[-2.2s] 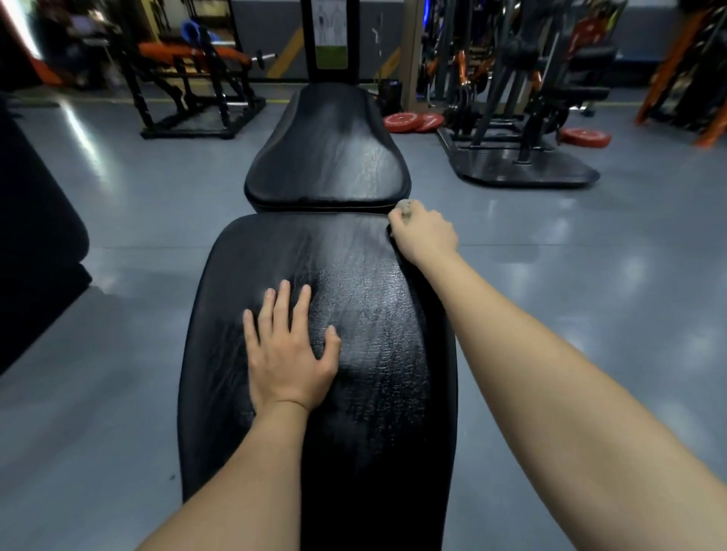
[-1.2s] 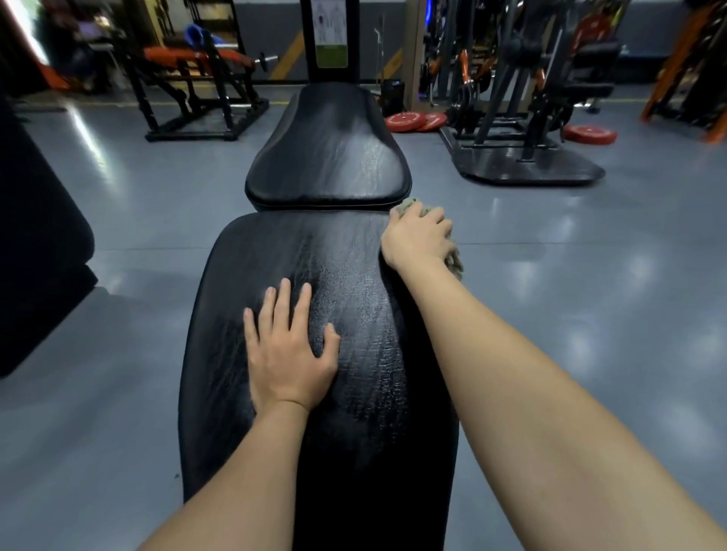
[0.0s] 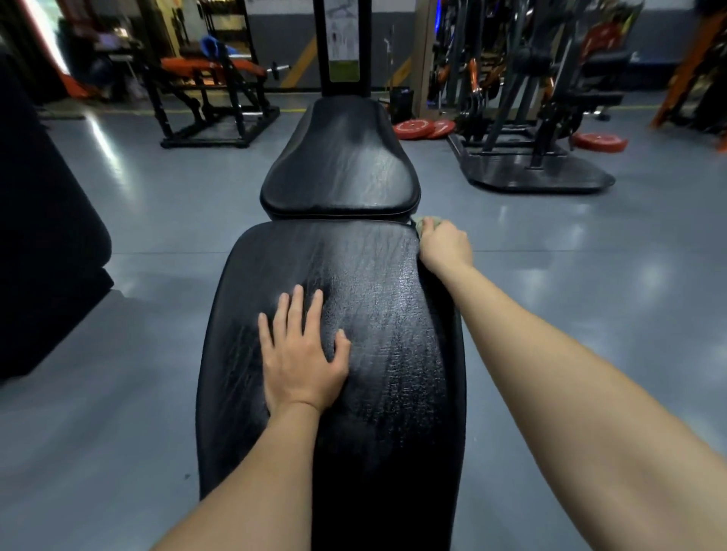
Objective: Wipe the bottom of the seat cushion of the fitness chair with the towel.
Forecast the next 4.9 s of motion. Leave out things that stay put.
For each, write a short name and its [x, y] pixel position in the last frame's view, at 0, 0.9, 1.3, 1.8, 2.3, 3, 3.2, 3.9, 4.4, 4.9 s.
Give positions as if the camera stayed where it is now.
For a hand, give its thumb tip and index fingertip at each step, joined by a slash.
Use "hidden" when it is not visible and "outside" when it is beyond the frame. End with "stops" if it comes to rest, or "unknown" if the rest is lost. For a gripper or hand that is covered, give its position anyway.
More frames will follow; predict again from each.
gray-green towel: [429, 225] [456, 290] [410, 219] [445, 264] [444, 258] [453, 276] [464, 361] [448, 271] [455, 346] [455, 341]
left hand: [337, 332]/[311, 294] [338, 334]/[313, 296] [338, 331]/[312, 293] [338, 330]/[312, 292] [338, 331]/[312, 294] [336, 332]/[311, 293] [337, 331]/[311, 293] [335, 333]/[310, 295] [338, 328]/[313, 290] [375, 417]/[350, 362]
right hand: [433, 218]/[434, 236] [463, 286]/[465, 308] [420, 210]/[423, 226] [447, 272]/[454, 289] [457, 256]/[455, 274] [453, 280]/[448, 302] [463, 365]/[453, 392] [450, 268]/[451, 294] [445, 362]/[466, 368] [452, 348]/[468, 354]

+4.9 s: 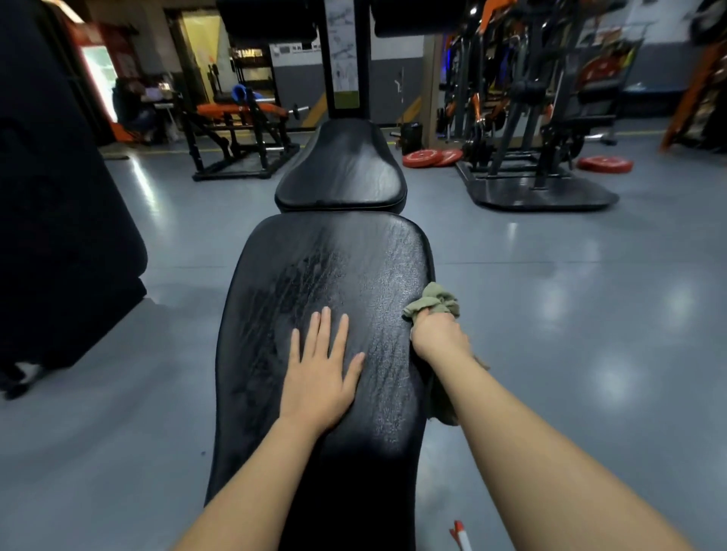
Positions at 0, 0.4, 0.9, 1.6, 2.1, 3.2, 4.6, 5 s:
gray-green towel: [434, 307] [422, 242] [427, 279] [431, 343] [422, 266] [407, 271] [424, 246] [416, 247]
right hand: [429, 309]/[447, 320] [422, 245]/[440, 230] [418, 278]/[439, 289] [425, 336]/[432, 353] [423, 267]/[439, 277] [398, 269]/[432, 267] [427, 243]/[431, 258] [418, 247]/[425, 260]

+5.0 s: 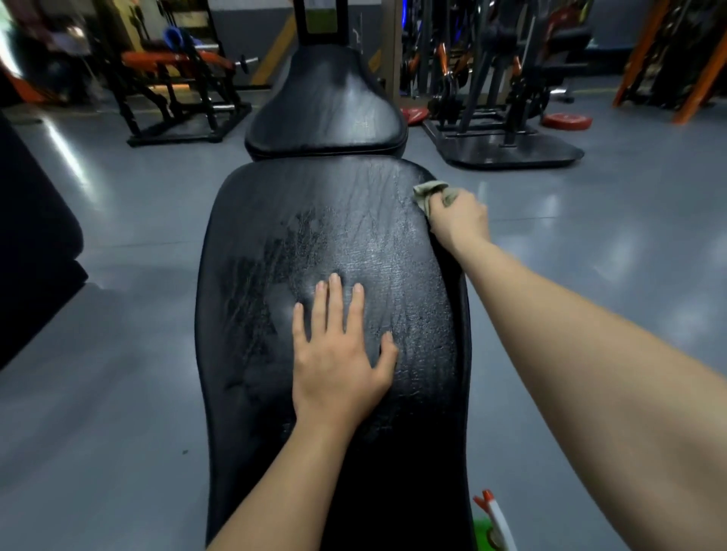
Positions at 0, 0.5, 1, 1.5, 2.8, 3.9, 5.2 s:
gray-green towel: [431, 194] [456, 331] [441, 239] [447, 430] [474, 549] outside [477, 543]
left hand: [384, 336]/[351, 288] [386, 335]/[353, 284] [382, 333]/[352, 287] [378, 329]/[349, 283] [358, 455]/[324, 392] [358, 462]/[325, 396] [361, 462]/[328, 397]
right hand: [435, 193]/[439, 211] [461, 323]/[461, 344] [448, 236]/[452, 253] [454, 426]/[444, 445] [472, 538]/outside outside [496, 541]/[473, 544]

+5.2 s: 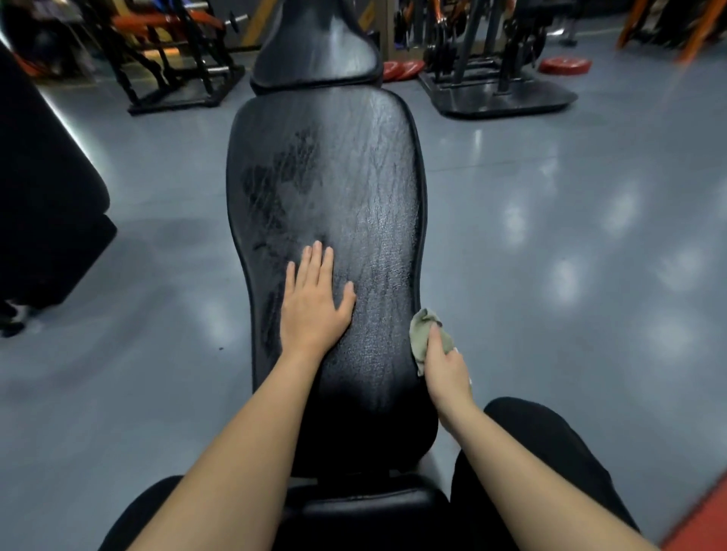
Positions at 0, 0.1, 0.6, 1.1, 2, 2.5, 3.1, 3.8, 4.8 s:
gray-green towel: [425, 336] [421, 312] [422, 339] [415, 293] [426, 335] [415, 301] [382, 261] [294, 233] [249, 149]
left hand: [346, 283]/[323, 248] [346, 283]/[323, 249] [346, 284]/[324, 250] [346, 283]/[324, 249] [345, 283]/[324, 249] [346, 283]/[323, 248] [347, 270]/[328, 241] [304, 221]/[279, 193] [258, 142]/[237, 137]
right hand: [433, 325]/[426, 345] [432, 298]/[419, 326] [435, 327]/[430, 347] [418, 274]/[409, 289] [431, 309]/[419, 341] [414, 290]/[431, 282] [373, 237]/[385, 236] [309, 212]/[302, 213] [287, 162]/[288, 151]

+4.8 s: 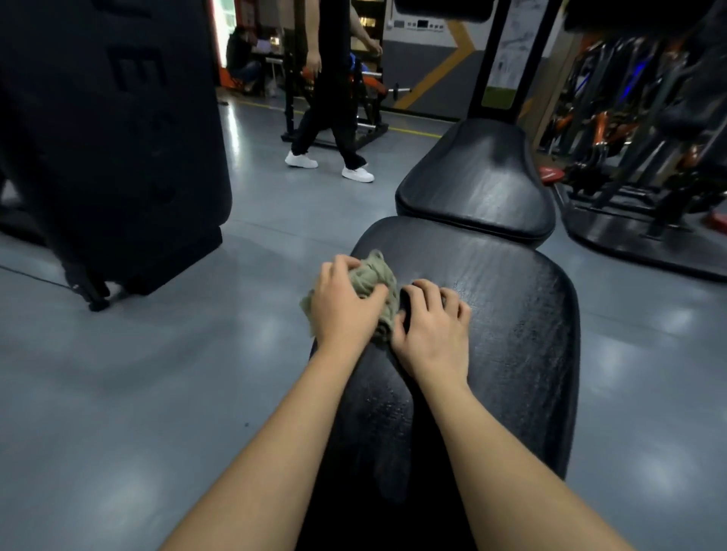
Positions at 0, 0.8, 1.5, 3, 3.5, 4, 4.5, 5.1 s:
gray-green towel: [368, 290] [360, 282] [382, 219] [373, 235] [392, 218] [376, 233] [375, 235] [362, 249]
left hand: [380, 287]/[361, 272] [360, 278]/[340, 271] [390, 200]/[364, 211] [378, 232]/[362, 223] [398, 213]/[406, 214] [375, 222]/[365, 227] [383, 206]/[364, 214] [362, 240]/[356, 237]
right hand: [403, 314]/[409, 297] [394, 263]/[415, 246] [404, 260]/[414, 244] stops

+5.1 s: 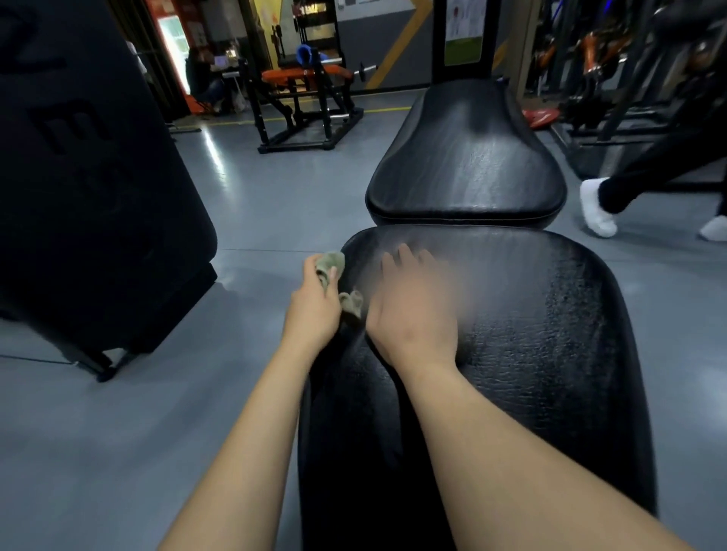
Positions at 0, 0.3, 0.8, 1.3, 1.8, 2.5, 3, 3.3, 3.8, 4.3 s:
gray-green towel: [336, 279] [325, 299] [343, 273] [329, 314] [342, 282] [334, 321] [328, 291] [311, 353] [338, 273] [317, 379]
left hand: [332, 270]/[326, 265] [322, 281]/[311, 294] [332, 247]/[334, 261] [315, 281]/[311, 301] [333, 259]/[324, 277] [311, 288]/[303, 305] [322, 267]/[319, 283] [300, 341]/[307, 356] [335, 247]/[323, 263] [308, 373]/[300, 378]

